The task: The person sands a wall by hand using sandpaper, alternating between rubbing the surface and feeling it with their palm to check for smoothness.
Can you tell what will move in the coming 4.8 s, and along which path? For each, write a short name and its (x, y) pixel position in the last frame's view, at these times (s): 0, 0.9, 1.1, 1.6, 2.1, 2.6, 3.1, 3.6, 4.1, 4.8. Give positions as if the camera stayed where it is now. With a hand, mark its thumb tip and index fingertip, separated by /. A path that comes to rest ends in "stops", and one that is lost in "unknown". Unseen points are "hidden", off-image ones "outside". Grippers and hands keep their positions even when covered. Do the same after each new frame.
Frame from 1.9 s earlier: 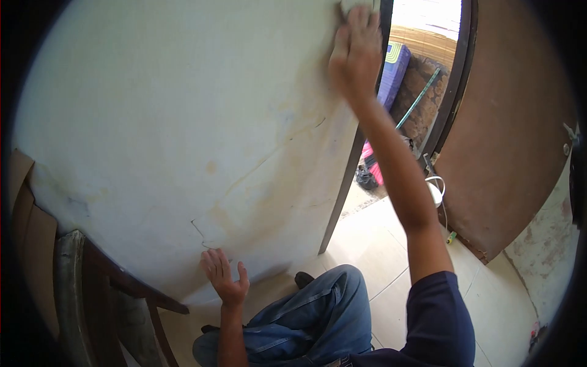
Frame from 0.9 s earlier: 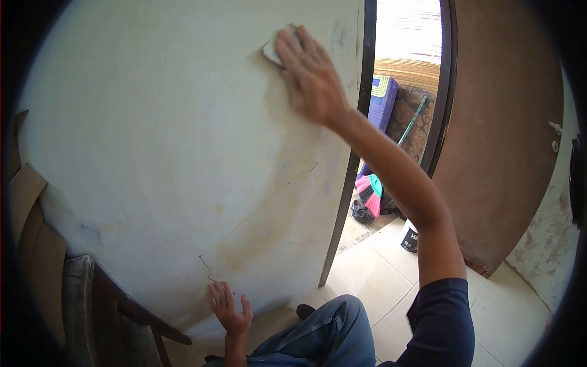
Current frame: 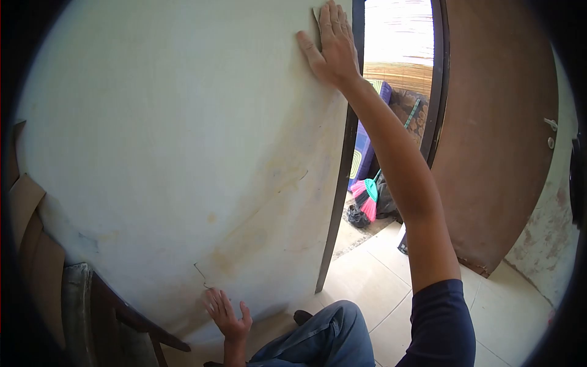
sheet of sandpaper, reddish-brown with pale printed backing: (320, 20) (335, 8) (334, 13) (264, 61) (260, 105) (254, 136) (259, 112) (249, 103) (219, 184) (171, 144)
right hand: (310, 32)/(324, 7) (323, 11)/outside (326, 21)/(337, 4) (271, 72)/(269, 38) (272, 131)/(253, 104) (270, 140)/(258, 109) (267, 151)/(247, 124) (258, 147)/(230, 127) (251, 170)/(219, 158) (198, 170)/(164, 153)

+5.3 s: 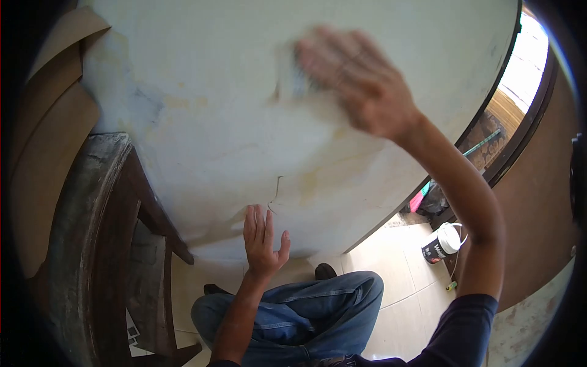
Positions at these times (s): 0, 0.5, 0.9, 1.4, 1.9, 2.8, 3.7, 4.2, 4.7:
sheet of sandpaper, reddish-brown with pale printed backing: (297, 72) (260, 115) (215, 49) (207, 172) (176, 155) (179, 191) (233, 189) (308, 232) (331, 256)
left hand: (285, 234)/(271, 212) (288, 235)/(275, 212) (285, 235)/(272, 212) (284, 237)/(271, 215) (286, 243)/(283, 227) (303, 254)/(297, 246) (301, 290)/(292, 261) (300, 290)/(291, 259) (307, 278)/(301, 254)
right hand: (326, 107)/(292, 76) (304, 106)/(261, 88) (249, 101)/(205, 69) (227, 156)/(185, 156) (203, 168)/(170, 157) (198, 209)/(172, 197) (251, 206)/(228, 194) (321, 237)/(303, 233) (347, 268)/(334, 260)

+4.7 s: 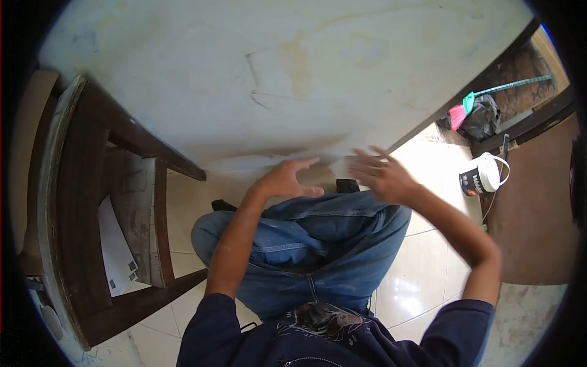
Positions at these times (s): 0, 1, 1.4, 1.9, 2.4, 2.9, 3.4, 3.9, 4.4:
sheet of sandpaper, reddish-brown with pale printed backing: (349, 166) (318, 167) (303, 173) (293, 178) (296, 175) (300, 173) (304, 169) (301, 171) (289, 167)
left hand: (317, 193)/(314, 162) (307, 166)/(298, 174) (300, 169)/(291, 173) (292, 175)/(283, 178) (310, 178)/(305, 171) (310, 172)/(304, 161) (296, 158)/(299, 165) (290, 153)/(299, 159) (280, 146)/(293, 153)
right hand: (368, 183)/(352, 172) (335, 134)/(341, 148) (333, 142)/(337, 153) (344, 130)/(360, 130) (272, 128)/(308, 101) (255, 140)/(258, 111) (305, 161)/(310, 149) (304, 154)/(309, 152) (296, 157)/(297, 154)

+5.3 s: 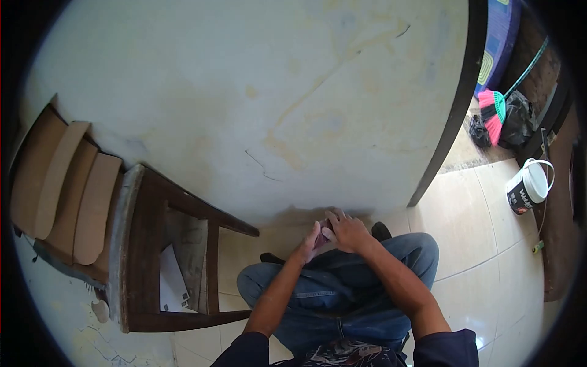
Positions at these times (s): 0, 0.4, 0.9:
left hand: (315, 221)/(334, 219) (322, 231)/(336, 235) (302, 212)/(326, 213)
right hand: (323, 231)/(330, 211) (321, 243)/(330, 223) (319, 242)/(320, 215)

